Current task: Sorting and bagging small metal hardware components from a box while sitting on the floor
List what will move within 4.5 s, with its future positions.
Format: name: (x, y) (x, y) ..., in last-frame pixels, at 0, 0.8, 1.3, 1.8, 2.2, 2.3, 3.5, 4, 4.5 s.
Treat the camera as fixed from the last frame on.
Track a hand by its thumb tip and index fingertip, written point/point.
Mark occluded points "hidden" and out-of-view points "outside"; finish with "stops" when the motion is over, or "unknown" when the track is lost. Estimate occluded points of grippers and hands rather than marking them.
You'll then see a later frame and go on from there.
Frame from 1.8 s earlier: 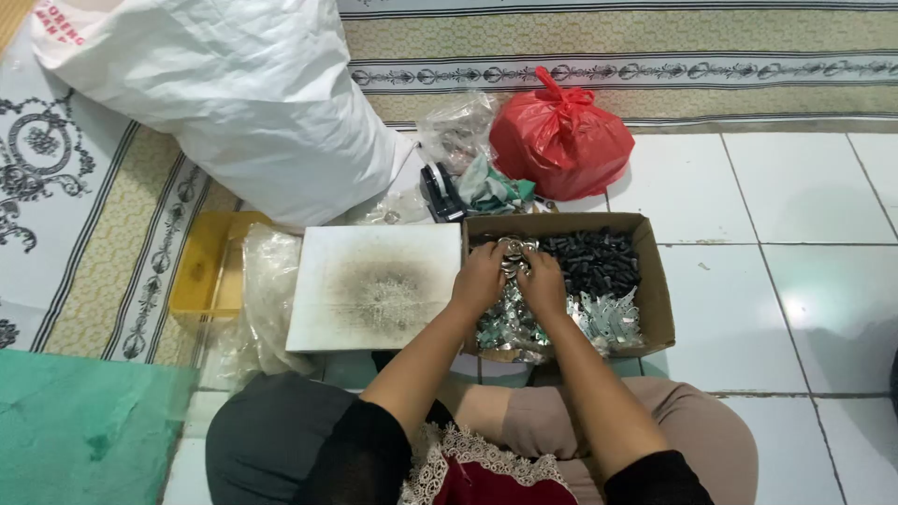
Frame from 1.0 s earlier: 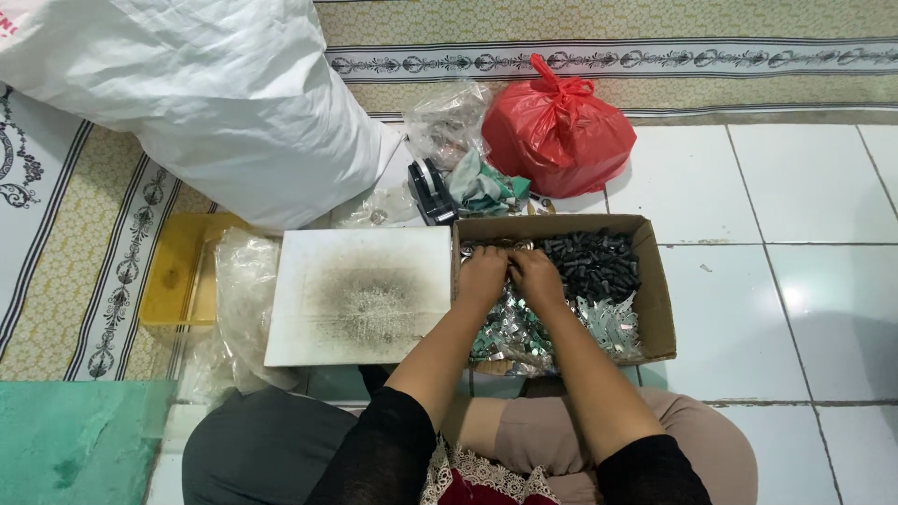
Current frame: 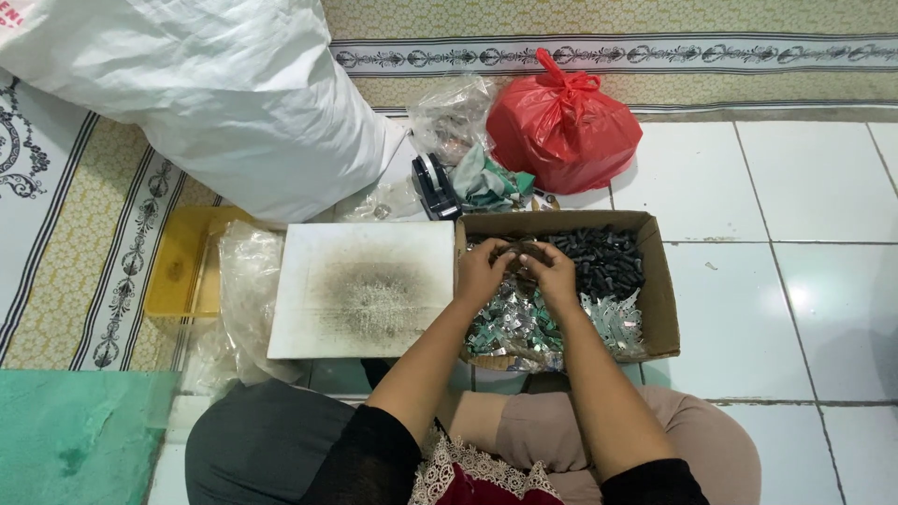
bunch of round metal discs: (516, 252) (491, 262) (425, 297) (399, 286) (396, 284) (396, 285) (389, 288) stops
left hand: (513, 257)/(508, 248) (482, 260)/(474, 257) (408, 294)/(405, 295) (385, 296)/(376, 277) (384, 293)/(374, 272) (379, 293)/(370, 272) (486, 282)/(489, 279) (507, 279)/(504, 231) (507, 267)/(512, 236)
right hand: (520, 257)/(525, 245) (492, 271)/(501, 254) (424, 308)/(437, 280) (397, 305)/(405, 267) (392, 303)/(406, 261) (396, 294)/(406, 262) (533, 266)/(531, 250) (515, 278)/(518, 253) (520, 264)/(519, 256)

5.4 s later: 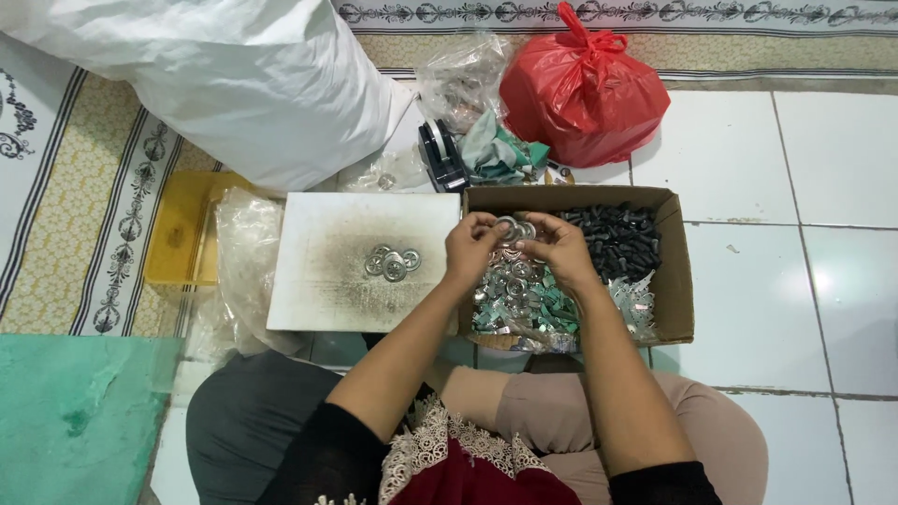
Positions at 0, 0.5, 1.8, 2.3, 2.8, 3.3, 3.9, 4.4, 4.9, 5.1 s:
bunch of round metal discs: (514, 230) (428, 288) (387, 266) (399, 265) (386, 267) (386, 267) (386, 267) (386, 267) hidden hidden
bunch of round metal discs: hidden hidden hidden hidden hidden hidden (518, 243) (514, 237) (432, 289) (404, 298)
left hand: (509, 225)/(498, 223) (419, 298)/(407, 286) (354, 273)/(350, 254) (392, 277)/(393, 267) (504, 270)/(506, 263) (498, 249)/(501, 236) (504, 247)/(508, 238) (512, 244)/(502, 236) (425, 293)/(421, 277) (396, 301)/(392, 287)
right hand: (516, 247)/(524, 217) (433, 302)/(435, 286) (395, 269)/(393, 248) (529, 251)/(526, 236) (530, 258)/(529, 244) (516, 255)/(513, 226) (520, 249)/(519, 238) (515, 249)/(527, 228) (444, 297)/(447, 272) (418, 307)/(420, 284)

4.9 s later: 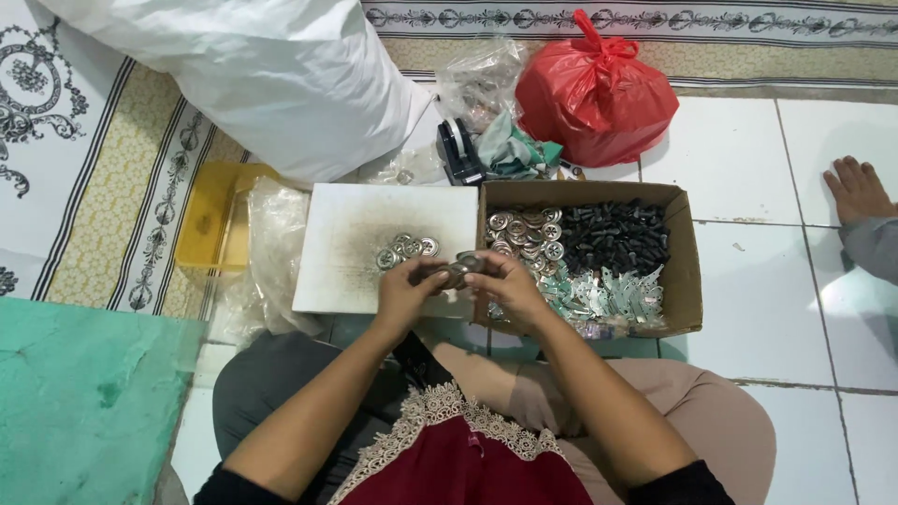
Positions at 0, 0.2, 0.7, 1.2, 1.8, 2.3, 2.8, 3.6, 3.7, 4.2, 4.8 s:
bunch of round metal discs: (455, 271) (426, 280) (423, 268) (406, 246) (396, 247) (408, 247) (408, 247) hidden hidden hidden hidden
left hand: (447, 274)/(443, 260) (419, 282)/(415, 269) (415, 275)/(407, 260) (394, 251)/(385, 237) (382, 248)/(377, 229) (405, 261)/(405, 254) (513, 284)/(519, 280) (520, 253)/(523, 242) (521, 253)/(523, 244) (525, 250)/(527, 243) (535, 234)/(528, 228)
right hand: (466, 279)/(468, 256) (440, 288)/(441, 267) (432, 277)/(441, 257) (419, 251)/(427, 233) (411, 226)/(414, 222) (494, 246)/(495, 236) (544, 267)/(544, 257) (533, 262)/(533, 237) (533, 262)/(534, 239) (537, 251)/(536, 243) (550, 240)/(556, 230)

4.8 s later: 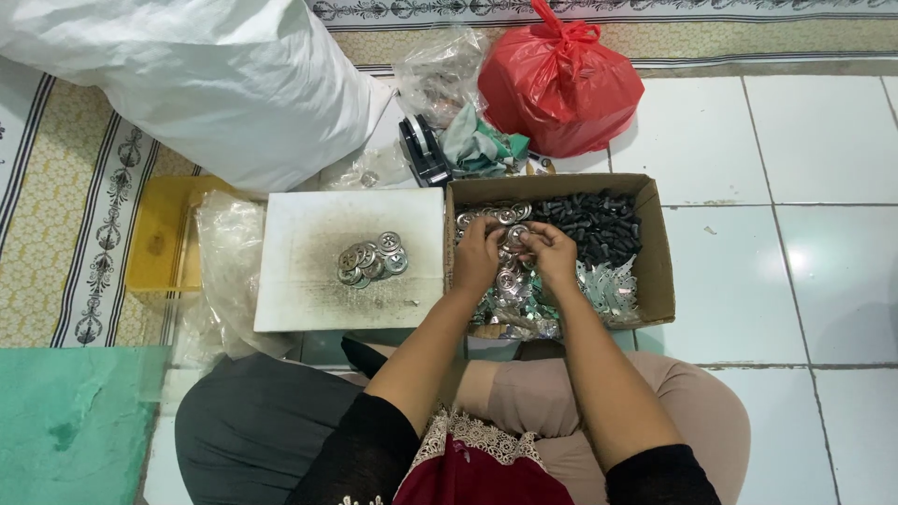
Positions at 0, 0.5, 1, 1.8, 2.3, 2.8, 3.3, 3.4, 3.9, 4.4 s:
bunch of round metal discs: (511, 238) (511, 233) (448, 252) (370, 252) (361, 253) (361, 249) (359, 245) (359, 245) hidden hidden
left hand: (502, 231)/(495, 225) (506, 233)/(506, 220) (438, 261)/(434, 240) (358, 254)/(352, 244) (341, 248)/(340, 234) (340, 249)/(345, 238) (328, 249)/(337, 235) (325, 249)/(332, 235) (419, 269)/(422, 256) (486, 260)/(481, 250)
right hand: (521, 234)/(526, 224) (507, 237)/(522, 222) (457, 249)/(463, 231) (378, 250)/(384, 235) (371, 247)/(368, 236) (382, 263)/(375, 230) (390, 282)/(387, 231) (391, 276)/(394, 233) (521, 248)/(517, 233) (504, 270)/(493, 252)

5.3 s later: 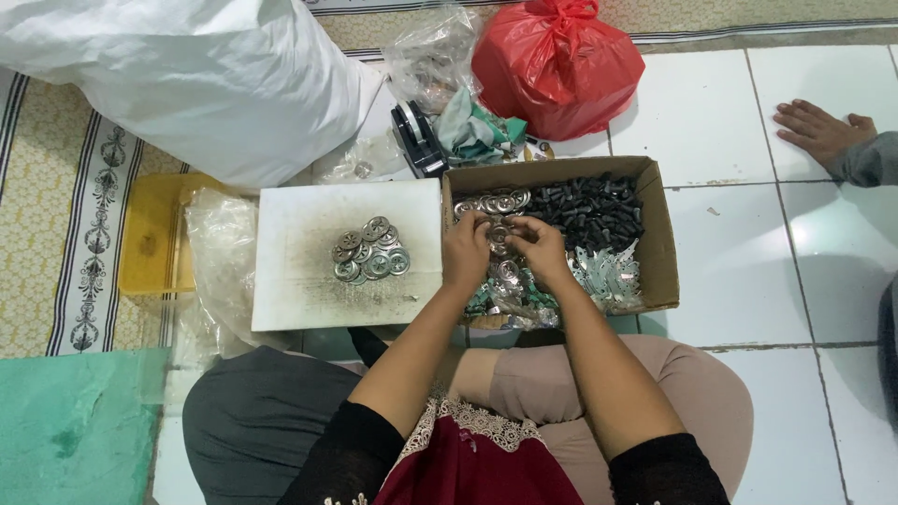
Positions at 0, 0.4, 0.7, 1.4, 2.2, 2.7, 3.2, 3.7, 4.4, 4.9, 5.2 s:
bunch of round metal discs: (501, 234) (501, 232) (504, 232) (510, 228) (345, 280) (349, 259) (342, 253) (328, 256) hidden hidden hidden
left hand: (485, 222)/(484, 220) (504, 232)/(498, 221) (503, 230)/(497, 222) (506, 240)/(498, 218) (345, 288)/(327, 271) (329, 267)/(325, 251) (328, 264)/(321, 245) (323, 266)/(315, 242) (207, 281)/(197, 278) (186, 266)/(202, 278) (181, 271)/(178, 276)
right hand: (504, 239)/(508, 219) (500, 240)/(508, 224) (494, 248)/(505, 217) (509, 231)/(513, 222) (350, 289)/(357, 261) (362, 255)/(367, 239) (356, 261)/(357, 232) (335, 269)/(328, 253) (222, 301)/(207, 272) (225, 274)/(223, 263) (221, 276)/(224, 251)

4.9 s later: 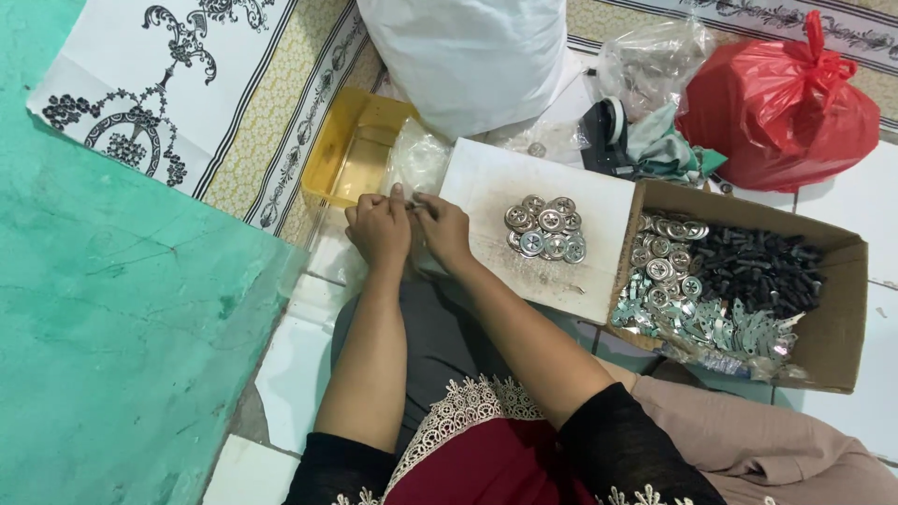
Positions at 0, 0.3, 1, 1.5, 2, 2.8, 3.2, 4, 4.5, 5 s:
small clear plastic bag: (413, 191) (419, 192) (539, 289) (571, 319) (559, 304) (583, 320) (555, 320) (555, 316) (557, 301) (551, 277)
left hand: (398, 187)/(396, 203) (403, 190)/(394, 194) (532, 267)/(507, 256) (572, 325)/(552, 293) (561, 335)/(560, 312) (587, 348)/(590, 306) (537, 318)/(536, 294) (535, 302)/(546, 304) (540, 302)/(551, 291) (517, 273)/(520, 266)
right hand: (418, 207)/(417, 195) (434, 207)/(438, 185) (557, 312)/(550, 299) (570, 347)/(579, 344) (574, 340)/(575, 307) (583, 331)/(598, 296) (554, 340)/(562, 304) (560, 326)/(553, 321) (546, 325)/(545, 293) (574, 282)/(580, 268)

